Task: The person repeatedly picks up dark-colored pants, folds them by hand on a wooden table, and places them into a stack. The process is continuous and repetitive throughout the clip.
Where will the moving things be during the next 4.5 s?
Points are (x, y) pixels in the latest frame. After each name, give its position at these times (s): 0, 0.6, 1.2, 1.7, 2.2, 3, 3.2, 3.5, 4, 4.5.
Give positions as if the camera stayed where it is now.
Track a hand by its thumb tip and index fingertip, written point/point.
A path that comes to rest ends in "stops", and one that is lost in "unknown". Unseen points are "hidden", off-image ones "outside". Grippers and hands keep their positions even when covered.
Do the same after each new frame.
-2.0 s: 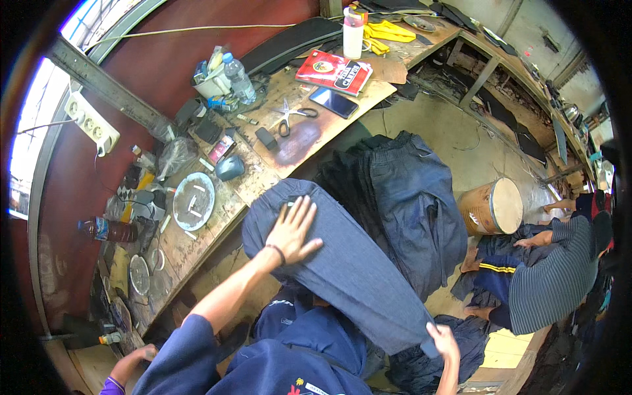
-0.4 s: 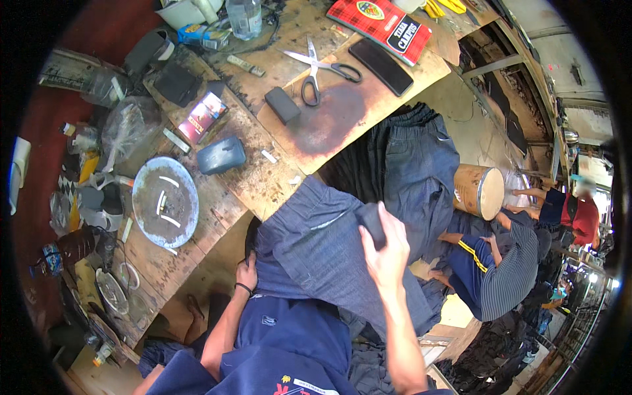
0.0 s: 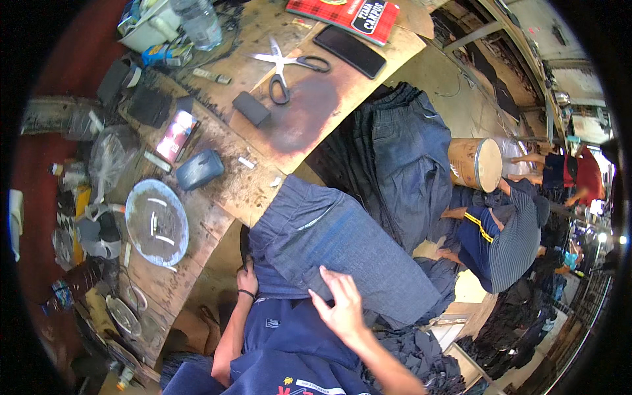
dark blue denim pants: (341, 252) (331, 249) (321, 261) (311, 256) (312, 260) (315, 256) (308, 254) (310, 249) (321, 223) (319, 221)
dark sanding block: (319, 284) (337, 288) (313, 310) (379, 279) (330, 311) (371, 312) (383, 304) (368, 310) (419, 299) hidden
left hand: (251, 262)/(250, 262) (244, 257)/(242, 256) (410, 272)/(403, 250) (422, 258)/(407, 247) (419, 255)/(406, 243) (421, 271)/(408, 262) (421, 261)/(410, 254) (420, 261)/(409, 253) (353, 188)/(336, 186) (285, 261)/(279, 246)
right hand: (319, 278)/(330, 255) (330, 284)/(347, 268) (305, 320)/(345, 288) (361, 290)/(386, 274) (330, 310)/(348, 288) (363, 313)/(384, 304) (370, 309)/(387, 301) (356, 318)/(372, 307) (429, 284)/(426, 275) (406, 317)/(406, 319)

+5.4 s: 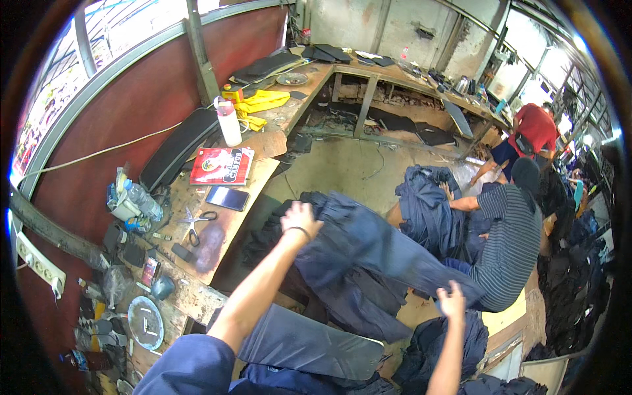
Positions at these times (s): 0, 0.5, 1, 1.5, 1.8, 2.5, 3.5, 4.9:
dark blue denim pants: (363, 252) (343, 257) stops
dark blue denim pants: hidden outside outside (377, 364) (312, 350) (309, 346) (289, 336) (304, 339)
left hand: (323, 224)/(310, 209) (281, 326)/(275, 302) (308, 374)/(314, 360) (356, 386)/(347, 368) (243, 354)/(241, 341) (288, 319)/(300, 325) (264, 312)/(248, 288) (236, 357)/(245, 369)
right hand: (443, 293)/(454, 283) (319, 394)/outside outside (393, 352)/(397, 349) (324, 314)/(330, 317) (271, 376)/(287, 376) (396, 340)/(406, 347) (261, 327)/(255, 302)

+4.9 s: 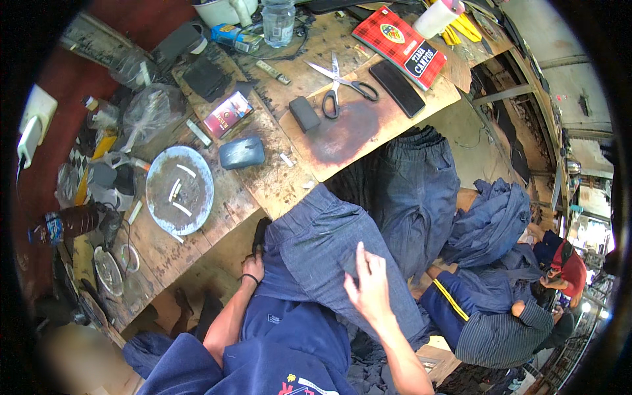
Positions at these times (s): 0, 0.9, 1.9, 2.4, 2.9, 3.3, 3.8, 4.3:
dark blue denim pants: (341, 265) (333, 275) (321, 266) (356, 282) (352, 273) (350, 274) (357, 284) (349, 279)
dark sanding block: (353, 267) (319, 294) (339, 290) (293, 317) (351, 313) (359, 304) (308, 328) (357, 322)
left hand: (259, 248)/(258, 261) (250, 255)/(246, 258) (244, 249)/(232, 240) (405, 288)/(386, 269) (418, 276)/(407, 267) (414, 275)/(405, 266) (405, 292)/(396, 286) (412, 280)/(402, 273)
right hand: (351, 264)/(368, 237) (328, 280)/(344, 263) (319, 303)/(345, 294) (288, 319)/(327, 301) (336, 313)/(365, 296) (340, 311)/(362, 299) (301, 331)/(336, 309) (338, 319)/(358, 310)

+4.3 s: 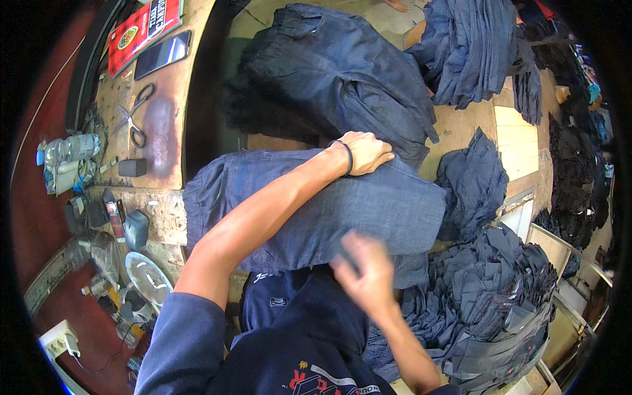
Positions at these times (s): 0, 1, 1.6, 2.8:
dark blue denim pants: (321, 215) (332, 212) (332, 208) (327, 57)
dark sanding block: (349, 262) (443, 227) hidden hidden
left hand: (390, 157)/(378, 157) (231, 153)/(222, 155) (243, 258)/(226, 248) (310, 75)/(294, 47)
right hand: (326, 272)/(334, 250) (450, 208)/(443, 191) (440, 233)/(441, 234) (308, 31)/(317, 8)

